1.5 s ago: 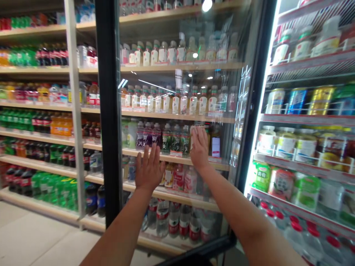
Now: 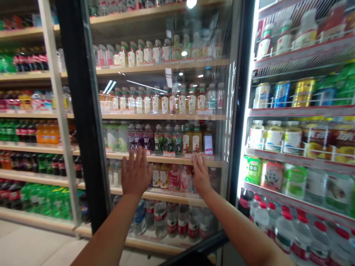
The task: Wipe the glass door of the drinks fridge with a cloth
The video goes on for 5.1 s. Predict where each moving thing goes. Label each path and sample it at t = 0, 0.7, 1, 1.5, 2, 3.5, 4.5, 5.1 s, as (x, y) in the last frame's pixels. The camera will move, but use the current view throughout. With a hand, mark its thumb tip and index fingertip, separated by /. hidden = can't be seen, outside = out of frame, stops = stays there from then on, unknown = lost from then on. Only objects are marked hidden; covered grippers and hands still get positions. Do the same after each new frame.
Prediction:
small whitish cloth: (197, 157) (144, 114) (153, 119) (168, 172) (177, 151) (155, 204) (152, 185) (123, 152)
left hand: (152, 164)/(145, 150) (152, 164)/(144, 151) (152, 164)/(145, 151) (152, 163)/(145, 151) (152, 164)/(145, 150) (153, 165)/(144, 151) (142, 193)/(137, 179) (143, 193)/(139, 181)
right hand: (196, 172)/(192, 161) (151, 126)/(137, 114) (162, 130)/(148, 118) (175, 181)/(165, 180) (183, 161)/(172, 153) (158, 218)/(149, 215) (157, 193)/(146, 191) (130, 164)/(113, 156)

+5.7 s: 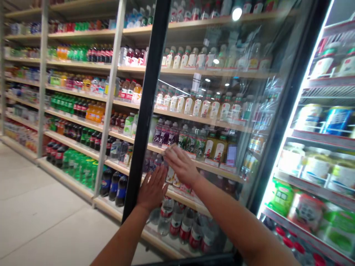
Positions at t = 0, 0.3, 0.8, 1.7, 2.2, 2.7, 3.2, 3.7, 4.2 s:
small whitish cloth: (170, 154) (192, 127) (196, 138) (190, 156) (186, 158) (190, 142) (215, 111) (207, 120) (184, 142)
left hand: (168, 183)/(166, 170) (168, 182)/(166, 169) (168, 182)/(167, 169) (182, 108)/(181, 90) (194, 90)/(186, 71) (195, 94)/(190, 71) (195, 92)/(187, 70) (199, 101)/(189, 72) (198, 106)/(191, 72)
right hand: (173, 164)/(164, 156) (195, 139)/(186, 128) (198, 150)/(189, 141) (194, 167)/(185, 161) (192, 169)/(181, 164) (191, 153)/(182, 144) (212, 124)/(210, 108) (206, 137)/(199, 123) (190, 153)/(179, 145)

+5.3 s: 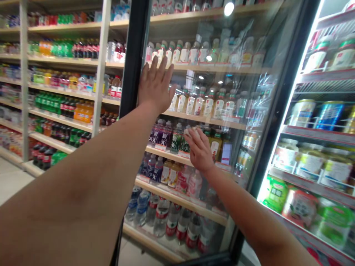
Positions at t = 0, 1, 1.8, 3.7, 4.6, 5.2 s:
small whitish cloth: (190, 134) (198, 136) (167, 170) (183, 142) (182, 139) (187, 137)
left hand: (182, 85)/(174, 64) (180, 95)/(176, 64) (177, 86)/(176, 63) (179, 85)/(175, 64) (126, 107)/(152, 61) unknown
right hand: (192, 147)/(184, 136) (197, 148)/(191, 136) (176, 180)/(163, 174) (183, 159)/(182, 145) (190, 151)/(187, 137) (188, 157)/(182, 144)

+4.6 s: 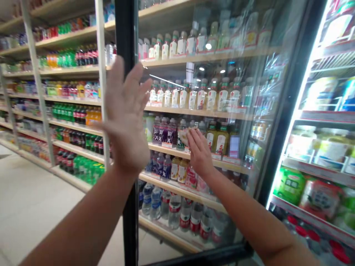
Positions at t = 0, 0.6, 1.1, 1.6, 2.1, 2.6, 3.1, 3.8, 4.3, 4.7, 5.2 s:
small whitish cloth: (185, 136) (190, 133) (194, 130) (214, 104) (198, 134) (190, 102) (191, 84) (194, 58) (193, 67) (183, 74) (174, 75)
right hand: (194, 148)/(189, 134) (193, 154)/(185, 141) (200, 144)/(198, 129) (210, 120)/(214, 102) (219, 134)/(223, 119) (221, 147)/(225, 133) (218, 151)/(226, 137) (218, 152)/(226, 137) (218, 151)/(226, 137) (218, 152)/(226, 138) (230, 125)/(238, 112)

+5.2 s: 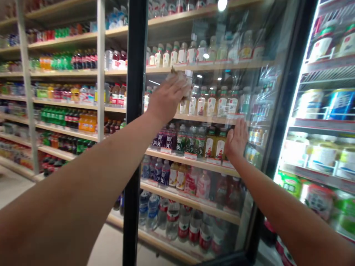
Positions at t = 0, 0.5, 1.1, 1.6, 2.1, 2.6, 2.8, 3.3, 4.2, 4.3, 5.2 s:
small whitish cloth: (181, 84) (182, 94) (202, 135) (198, 156) (193, 152) (191, 138) (176, 105) (176, 104) (200, 110) (206, 138) (203, 114)
left hand: (184, 99)/(194, 92) (186, 112)/(197, 104) (195, 141)/(206, 140) (191, 156)/(201, 157) (183, 150)/(196, 155) (181, 142)/(194, 143) (175, 121)/(189, 115) (175, 116)/(185, 111) (197, 119)/(205, 112) (201, 131)/(209, 129) (207, 118)/(208, 113)

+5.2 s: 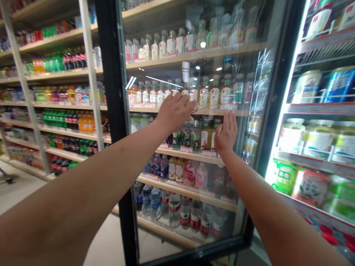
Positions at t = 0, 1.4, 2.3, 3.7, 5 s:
small whitish cloth: (189, 106) (195, 113) (190, 120) (175, 154) (165, 156)
left hand: (192, 110)/(193, 105) (194, 123)/(203, 120) (185, 130)/(196, 127) (162, 118)/(158, 98) (162, 120)/(158, 99)
right hand: (222, 126)/(225, 112) (222, 126)/(226, 112) (222, 126)/(226, 112) (181, 161)/(168, 155) (171, 163)/(158, 159)

